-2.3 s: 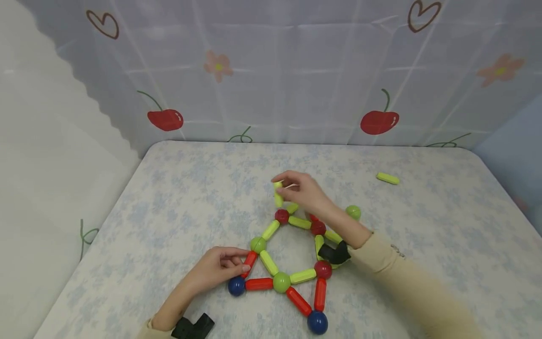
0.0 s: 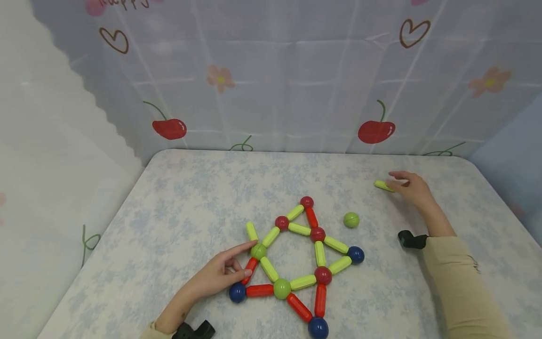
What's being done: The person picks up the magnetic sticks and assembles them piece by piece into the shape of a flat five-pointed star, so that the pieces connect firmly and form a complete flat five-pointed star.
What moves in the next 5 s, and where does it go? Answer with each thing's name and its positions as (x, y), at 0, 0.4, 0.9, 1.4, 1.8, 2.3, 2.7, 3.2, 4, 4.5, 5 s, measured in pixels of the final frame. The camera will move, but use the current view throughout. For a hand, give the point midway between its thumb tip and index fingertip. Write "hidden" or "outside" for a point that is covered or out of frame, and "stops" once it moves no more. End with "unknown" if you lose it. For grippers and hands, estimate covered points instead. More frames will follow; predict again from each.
lime green magnetic stick: (386, 186) (386, 184) (375, 171) (325, 167) (282, 191) (271, 201) (262, 210) (263, 220) stops
green magnetic ball: (351, 219) (351, 219) (351, 219) (351, 219) (351, 219) (351, 219) (351, 219) (351, 219) (351, 219) (351, 219) (327, 203)
right hand: (389, 177) (391, 184) (379, 166) (328, 162) (285, 183) (270, 194) (259, 206) (258, 217) (271, 205) (350, 213) (326, 207)

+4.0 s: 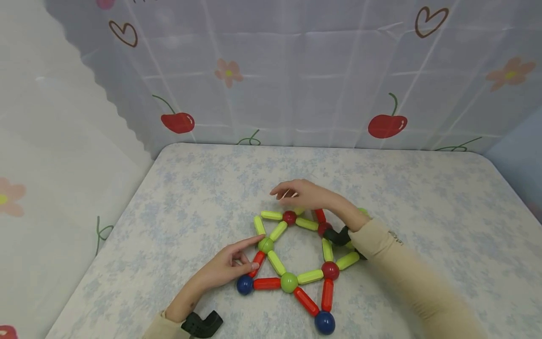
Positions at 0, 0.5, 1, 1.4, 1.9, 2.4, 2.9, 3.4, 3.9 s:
green magnetic ball: (362, 215) (362, 215) (336, 199) (260, 202) (252, 212) stops
left hand: (263, 251) (264, 250) (265, 247) (264, 248) (264, 248) (265, 250) (265, 252) (257, 249) (258, 282)
right hand: (278, 200) (358, 209) (335, 202) (260, 202) (252, 213) (255, 216) (255, 214) (340, 240) (365, 255)

